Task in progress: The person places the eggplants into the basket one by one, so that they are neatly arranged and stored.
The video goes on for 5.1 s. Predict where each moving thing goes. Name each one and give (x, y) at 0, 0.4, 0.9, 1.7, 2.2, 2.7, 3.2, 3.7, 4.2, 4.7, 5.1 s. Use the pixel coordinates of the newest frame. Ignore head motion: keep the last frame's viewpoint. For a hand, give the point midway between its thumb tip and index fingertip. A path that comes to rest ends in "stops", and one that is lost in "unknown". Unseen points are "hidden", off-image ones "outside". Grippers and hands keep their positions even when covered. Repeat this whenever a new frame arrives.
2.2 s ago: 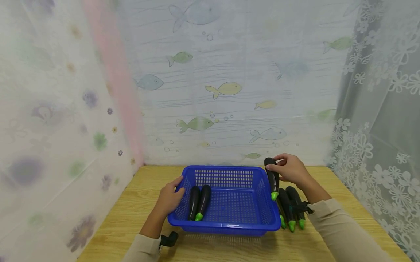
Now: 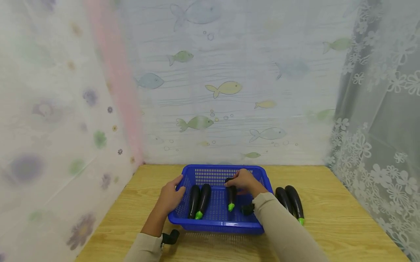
dark purple eggplant with green stem: (232, 194) (225, 197) (217, 199) stops
right hand: (227, 183) (221, 186) (214, 189) (214, 189) (214, 189) (215, 180) (220, 168) (238, 165) (258, 166) (274, 171) (281, 176)

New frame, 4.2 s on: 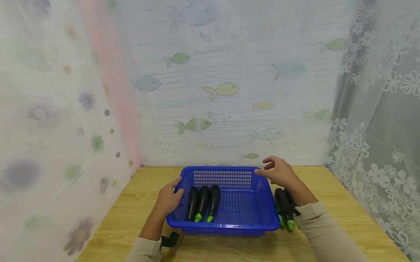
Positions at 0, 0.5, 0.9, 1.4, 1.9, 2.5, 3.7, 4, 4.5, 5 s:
dark purple eggplant with green stem: (295, 204) (295, 204) (295, 204) (295, 204) (295, 204) (296, 205) (296, 202) (295, 199) (291, 193) (286, 186)
right hand: (256, 167) (273, 172) (279, 177) (286, 182) (292, 187) (291, 191) (292, 189) (292, 186) (288, 180) (283, 173)

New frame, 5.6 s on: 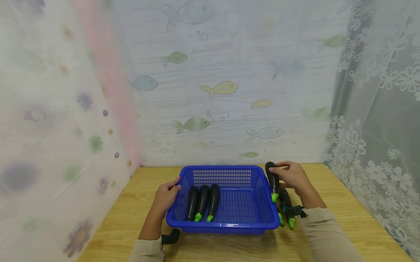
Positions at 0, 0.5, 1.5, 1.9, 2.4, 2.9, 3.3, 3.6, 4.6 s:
dark purple eggplant with green stem: (273, 180) (264, 179) (247, 182) (242, 187) (237, 193) (232, 199) (228, 201) stops
right hand: (271, 167) (262, 166) (244, 170) (239, 173) (234, 181) (229, 185) (227, 187) stops

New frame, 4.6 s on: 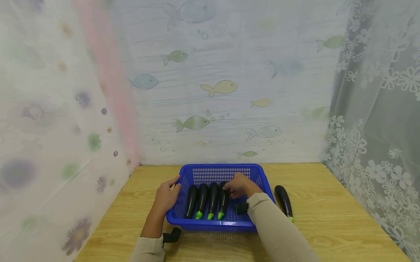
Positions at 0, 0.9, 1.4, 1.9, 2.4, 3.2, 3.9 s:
right hand: (224, 186) (225, 175) (230, 168) (250, 166) (268, 170) (282, 182) (280, 189)

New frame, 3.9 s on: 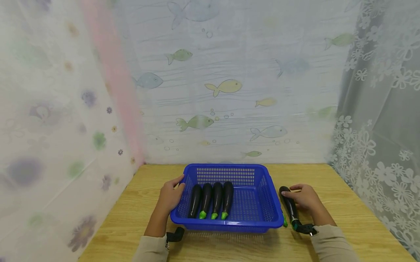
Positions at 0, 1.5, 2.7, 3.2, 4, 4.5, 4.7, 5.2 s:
dark purple eggplant with green stem: (289, 205) (291, 196) (279, 183) (270, 181) (256, 182) (249, 185) (247, 187) (243, 190)
right hand: (284, 190) (287, 181) (277, 167) (268, 167) (253, 168) (247, 170) (244, 172) (241, 175)

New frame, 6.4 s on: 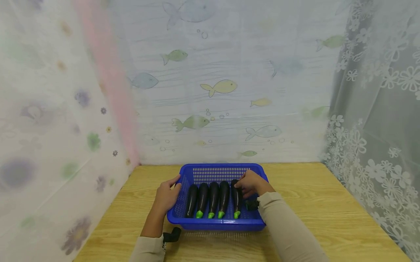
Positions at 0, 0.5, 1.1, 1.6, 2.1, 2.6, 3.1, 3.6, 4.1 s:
right hand: (235, 185) (236, 185) (235, 187) (235, 187) (235, 186) (236, 174) (249, 164) (264, 167) (266, 180)

